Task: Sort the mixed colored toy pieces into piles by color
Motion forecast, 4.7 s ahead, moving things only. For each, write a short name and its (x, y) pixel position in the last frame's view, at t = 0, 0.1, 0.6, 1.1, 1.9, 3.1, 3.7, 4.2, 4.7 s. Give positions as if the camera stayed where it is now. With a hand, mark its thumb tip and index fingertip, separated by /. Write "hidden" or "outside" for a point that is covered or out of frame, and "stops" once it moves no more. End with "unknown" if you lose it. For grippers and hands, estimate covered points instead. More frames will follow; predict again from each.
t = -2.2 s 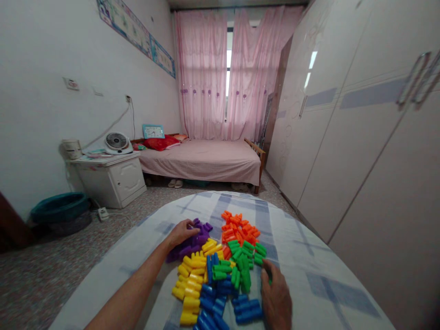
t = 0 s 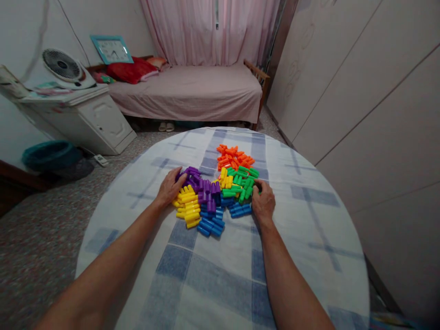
pile of colored toy pieces: (217, 190) (217, 190) (217, 190) (218, 190) (221, 194) (219, 194) (218, 200) (212, 196) (218, 201)
left hand: (185, 176)/(184, 169) (190, 176)/(189, 169) (209, 179)/(213, 175) (185, 181)/(188, 177) (181, 177)/(190, 176) stops
right hand: (257, 187)/(254, 181) (257, 187)/(254, 181) (257, 187)/(254, 181) (256, 187)/(252, 182) (245, 156)/(246, 150) (223, 149)/(225, 144) (215, 162)/(213, 160) (205, 188)/(196, 183) (254, 171)/(253, 167)

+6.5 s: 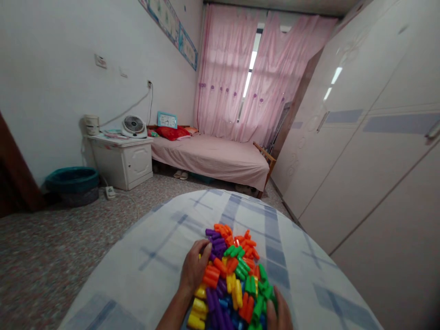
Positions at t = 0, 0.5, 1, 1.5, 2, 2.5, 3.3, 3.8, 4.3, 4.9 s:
pile of colored toy pieces: (230, 278) (230, 287) (225, 285) (226, 285) (229, 272) (226, 272) (228, 273) (224, 277) (232, 281) (233, 282)
left hand: (209, 244)/(211, 243) (212, 246)/(216, 242) (212, 246)/(218, 241) (205, 240)/(213, 242) (208, 244)/(214, 246) (211, 245)/(217, 240) (209, 241)/(212, 235) (209, 241)/(213, 235) (211, 242)/(215, 236) (215, 245)/(218, 235)

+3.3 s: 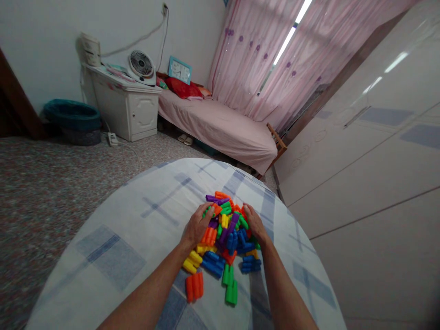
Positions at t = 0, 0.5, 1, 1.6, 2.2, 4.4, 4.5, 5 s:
pile of colored toy pieces: (223, 238) (221, 241) (226, 245) (226, 246) (217, 248) (223, 250) (223, 252) (219, 249)
left hand: (212, 208)/(215, 204) (212, 209)/(215, 204) (214, 210)/(217, 205) (217, 213)/(220, 205) (209, 209)/(217, 205) (224, 221)/(229, 215) (222, 219)/(228, 215) (202, 205)/(209, 205)
right hand: (245, 206)/(241, 205) (222, 245)/(232, 218) (261, 233)/(264, 223) (256, 230)/(251, 226) (223, 219)/(222, 207) unknown

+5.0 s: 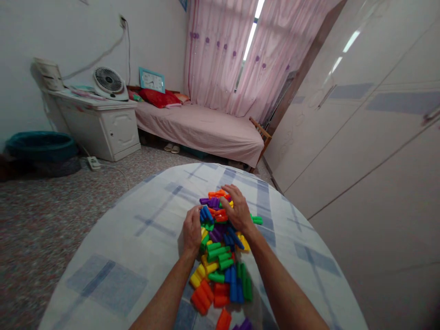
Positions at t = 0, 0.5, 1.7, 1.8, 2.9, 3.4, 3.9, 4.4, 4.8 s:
pile of colored toy pieces: (221, 248) (218, 244) (224, 250) (224, 250) (227, 252) (223, 255) (226, 261) (227, 260) (227, 258)
left hand: (196, 210)/(203, 207) (196, 209)/(202, 206) (200, 209)/(205, 206) (201, 209)/(205, 206) (202, 209)/(206, 206) (203, 209)/(206, 206) (200, 210)/(206, 212) (198, 230)/(198, 220) (214, 319)/(204, 260)
right hand: (220, 199)/(219, 189) (209, 198)/(213, 197) (228, 201)/(227, 199) (228, 207)/(225, 205) (259, 230)/(254, 223) (246, 225)/(241, 221) outside outside (261, 329)/(252, 313)

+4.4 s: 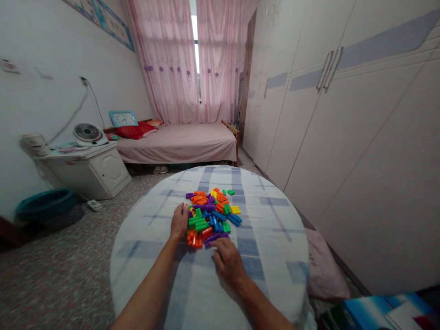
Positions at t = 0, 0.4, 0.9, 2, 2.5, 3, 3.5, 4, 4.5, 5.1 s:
left hand: (187, 206)/(187, 203) (208, 248)/(194, 221) (214, 234)/(200, 214) (197, 240)/(195, 221) unknown
right hand: (217, 252)/(210, 248) (232, 239)/(227, 235) (232, 241)/(228, 232) (228, 243)/(223, 237) (228, 243)/(223, 238) (227, 247)/(221, 238) (227, 246)/(222, 240) (236, 217)/(236, 212) (233, 190)/(234, 189) (245, 200)/(243, 199)

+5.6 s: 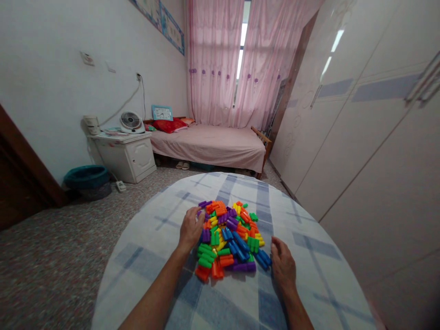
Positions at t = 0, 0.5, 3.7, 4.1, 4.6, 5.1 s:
purple toy piece: (205, 204) (205, 204) (205, 204) (194, 218) hidden hidden
left hand: (203, 213)/(204, 209) (219, 201)/(220, 205) (238, 243)/(245, 226) (197, 225)/(199, 220) (210, 224)/(214, 218) (211, 225)/(214, 219)
right hand: (274, 245)/(272, 239) (273, 246)/(270, 241) (274, 246)/(270, 241) (273, 246)/(268, 241) (268, 244)/(268, 237) (254, 229)/(250, 225)

